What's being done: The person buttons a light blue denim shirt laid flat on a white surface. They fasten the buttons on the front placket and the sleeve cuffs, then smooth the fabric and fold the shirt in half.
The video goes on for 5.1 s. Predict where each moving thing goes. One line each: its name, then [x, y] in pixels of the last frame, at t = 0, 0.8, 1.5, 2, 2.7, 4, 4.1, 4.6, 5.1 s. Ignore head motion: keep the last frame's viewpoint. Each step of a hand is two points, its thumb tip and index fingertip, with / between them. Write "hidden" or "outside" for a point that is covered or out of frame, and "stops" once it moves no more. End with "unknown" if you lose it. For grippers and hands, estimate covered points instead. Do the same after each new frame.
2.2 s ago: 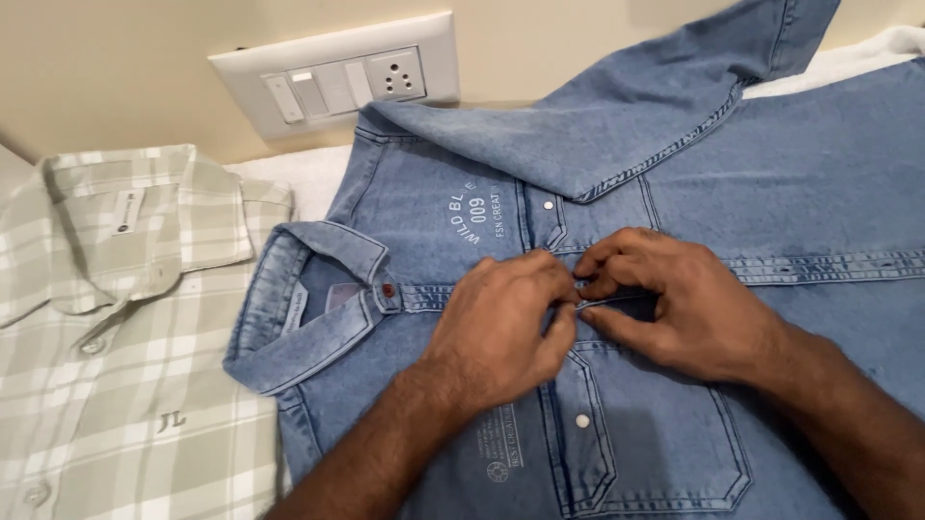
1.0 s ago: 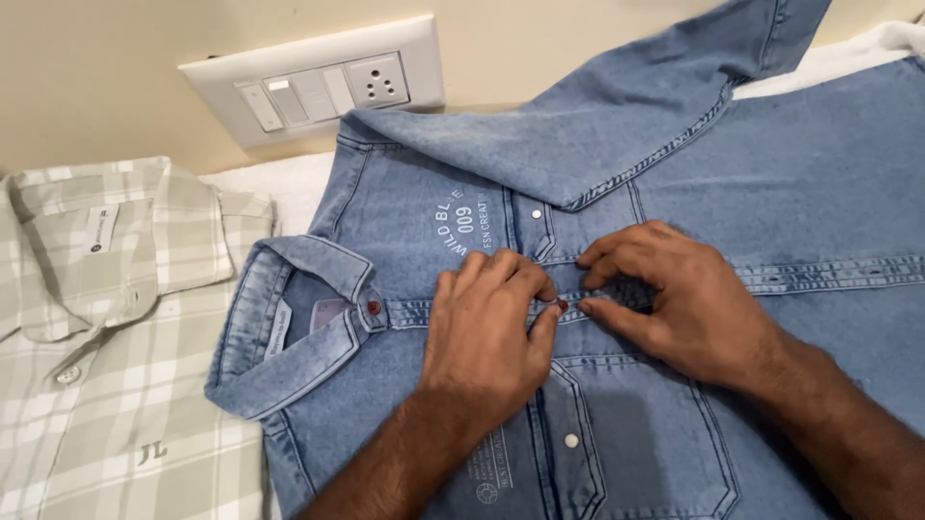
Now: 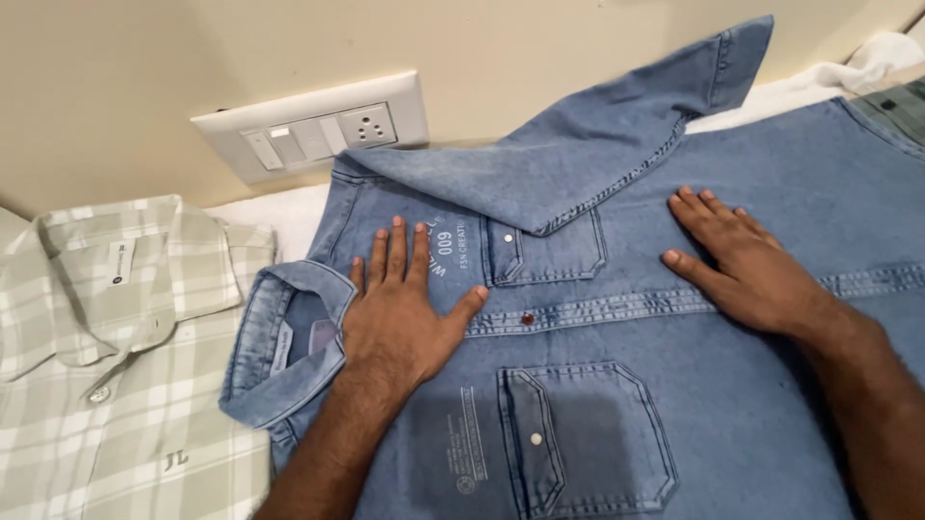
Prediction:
left hand: [479, 290]/[413, 222] [617, 329]/[616, 296] [614, 286]/[607, 291] [618, 292]/[611, 296] [624, 325]/[614, 303] [622, 325]/[613, 310] [621, 324]/[613, 311] [618, 327]/[617, 301] [618, 328]/[615, 308]
right hand: [669, 258]/[678, 199] [639, 328]/[626, 277] [638, 334]/[637, 302] [638, 326]/[644, 319] [643, 328]/[647, 298] [640, 325]/[645, 311] [640, 324]/[645, 310] [644, 329]/[637, 304] [637, 331]/[635, 305]

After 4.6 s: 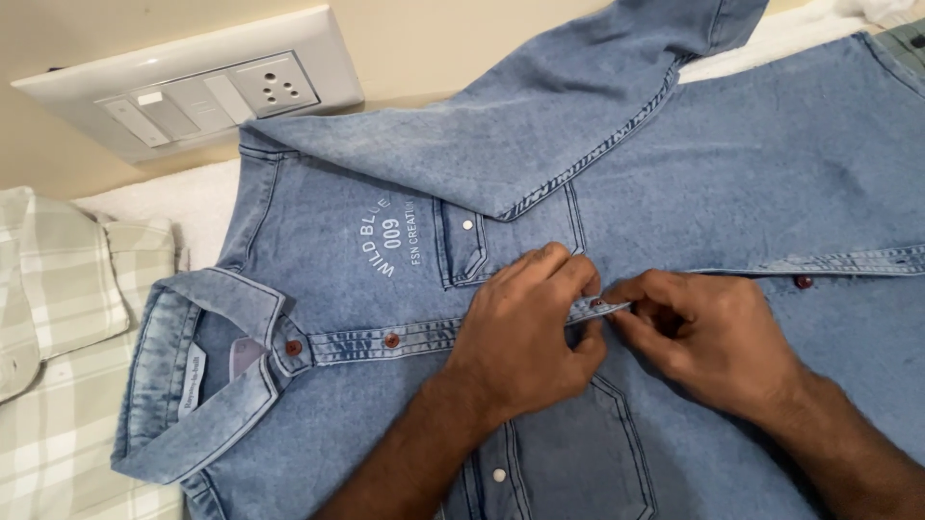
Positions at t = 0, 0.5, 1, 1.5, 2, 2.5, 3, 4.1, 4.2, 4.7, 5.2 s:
left hand: [590, 329]/[588, 297] [589, 328]/[586, 305] [595, 325]/[590, 302] [587, 330]/[581, 314] [582, 302]/[582, 299] [579, 308]/[582, 300] [578, 316]/[586, 301] [596, 300]/[589, 287] [594, 298]/[588, 285] [606, 313]/[588, 295] [565, 314]/[588, 292]
right hand: [619, 323]/[611, 293] [611, 326]/[608, 293] [616, 322]/[631, 312] [611, 320]/[629, 313] [613, 318]/[616, 296] [600, 318]/[622, 307] [615, 335]/[620, 313] [615, 335]/[630, 313] [613, 334]/[629, 310] [628, 322]/[646, 288] [734, 262]/[755, 263]

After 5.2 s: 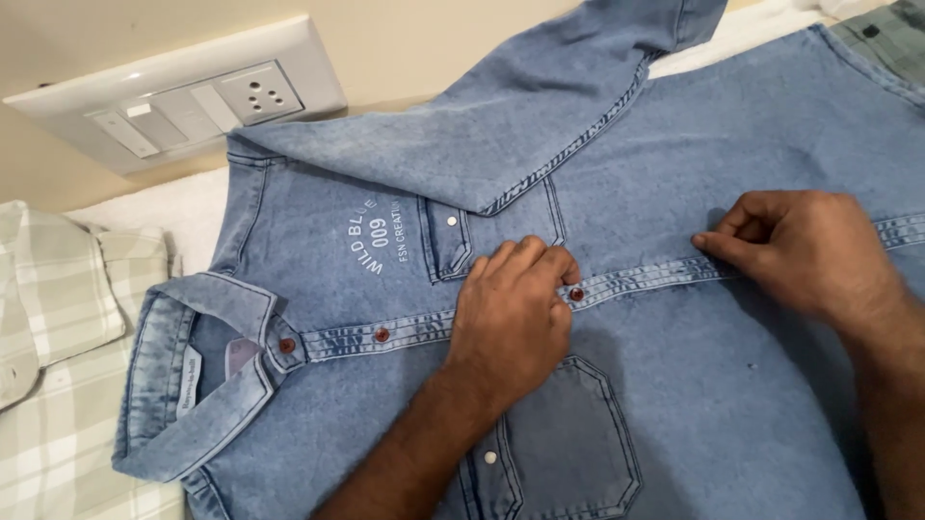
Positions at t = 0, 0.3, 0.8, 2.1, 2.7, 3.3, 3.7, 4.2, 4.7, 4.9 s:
left hand: [548, 301]/[569, 278] [532, 279]/[548, 245] [607, 321]/[574, 224] [667, 243]/[654, 241] [670, 263]/[664, 251] [684, 281]/[666, 255] [676, 278]/[663, 258] stops
right hand: [710, 247]/[730, 247] [732, 222]/[753, 215] [689, 232]/[704, 161] [693, 287]/[681, 264] [685, 275]/[689, 261] [688, 273]/[694, 268] [696, 270]/[695, 268] [691, 276]/[685, 238] [697, 274]/[700, 262] [695, 275]/[699, 261]

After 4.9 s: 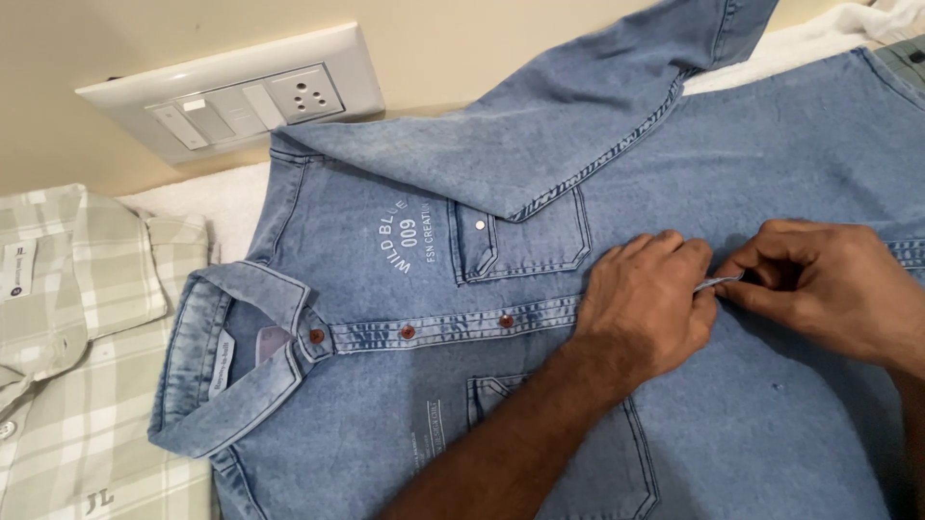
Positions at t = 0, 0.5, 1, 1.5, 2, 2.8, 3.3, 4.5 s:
left hand: [707, 295]/[693, 277] [708, 296]/[699, 276] [714, 294]/[698, 269] [718, 299]/[701, 276] [709, 304]/[693, 283] [713, 311]/[715, 274] [723, 308]/[713, 272] [728, 319]/[730, 284]
right hand: [729, 294]/[734, 279] [730, 295]/[735, 278] [737, 293]/[728, 271] [726, 286]/[732, 273] [727, 305]/[728, 287] [733, 305]/[749, 296] [729, 292]/[734, 275] [737, 311]/[750, 292]

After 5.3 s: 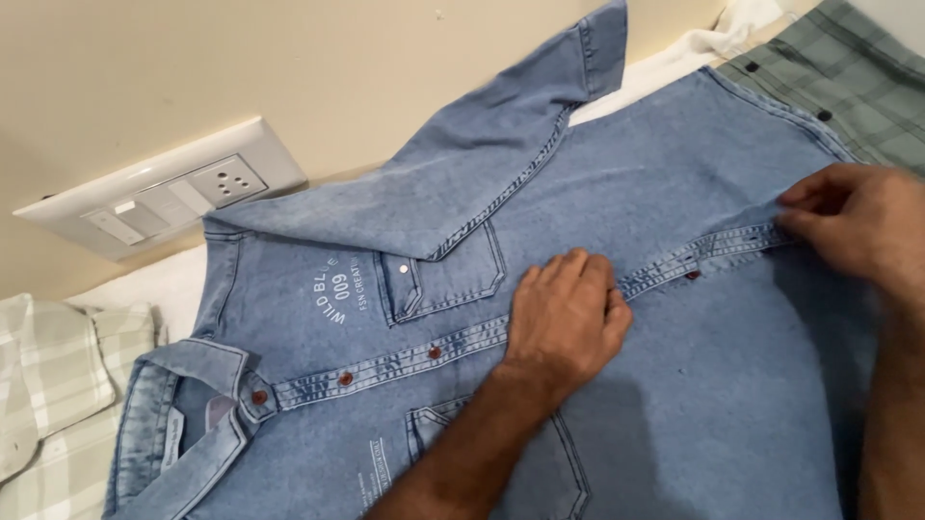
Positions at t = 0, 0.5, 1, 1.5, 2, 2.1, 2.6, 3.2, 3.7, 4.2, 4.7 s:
light blue denim shirt: [523, 324] [517, 309] [509, 306] [513, 311] [518, 315] stops
left hand: [615, 298]/[606, 285] [639, 295]/[635, 268] [693, 262]/[689, 247] [677, 238]/[668, 241] [678, 251]/[671, 249] [679, 251]/[672, 249] [683, 250]/[678, 247] [700, 264]/[680, 251] [694, 264]/[677, 250] [691, 267]/[677, 249] [700, 272]/[683, 246]
right hand: [779, 221]/[790, 210] [848, 200]/[900, 176] outside [706, 263]/[697, 249] [702, 263]/[700, 257] [702, 261]/[700, 258] [705, 267]/[698, 265] [700, 269]/[714, 268] [703, 269]/[693, 246] [704, 261]/[700, 254] [705, 263]/[706, 249]

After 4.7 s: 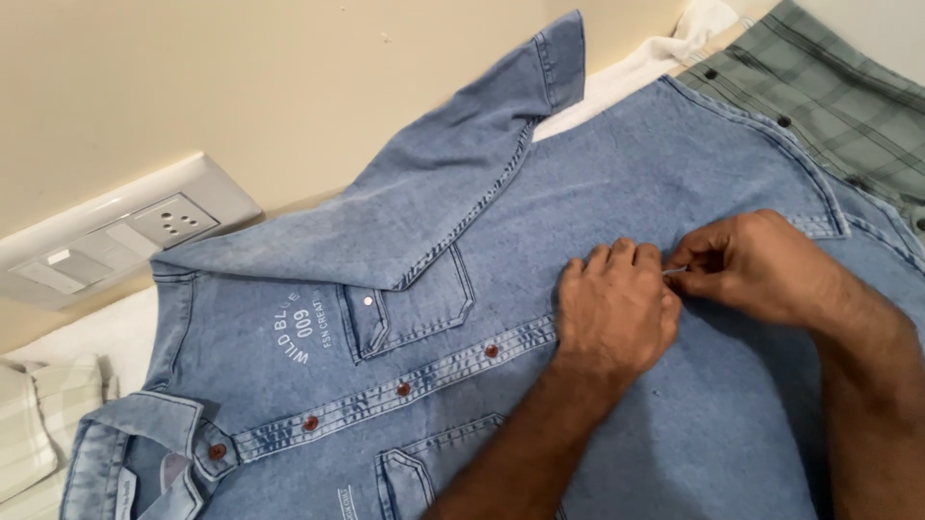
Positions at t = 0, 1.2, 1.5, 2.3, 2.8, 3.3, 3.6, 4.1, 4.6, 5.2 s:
light blue denim shirt: [493, 351] [498, 353] [497, 350] [499, 351] [496, 347] [494, 350] [489, 350] [482, 344] stops
left hand: [667, 295]/[648, 269] [665, 292]/[664, 266] [664, 296]/[662, 263] [654, 283]/[650, 255] [666, 291]/[666, 256] [685, 310]/[678, 264] [688, 305]/[679, 248] [687, 301]/[704, 256] [695, 236]/[689, 227] [716, 261]/[719, 243]
right hand: [672, 284]/[673, 268] [690, 291]/[689, 275] [672, 284]/[684, 267] [662, 289]/[676, 274] [701, 278]/[697, 270] [800, 212]/[843, 192] [852, 184]/[879, 181] [793, 163]/[797, 186] [762, 179]/[766, 221] [736, 278]/[735, 251]

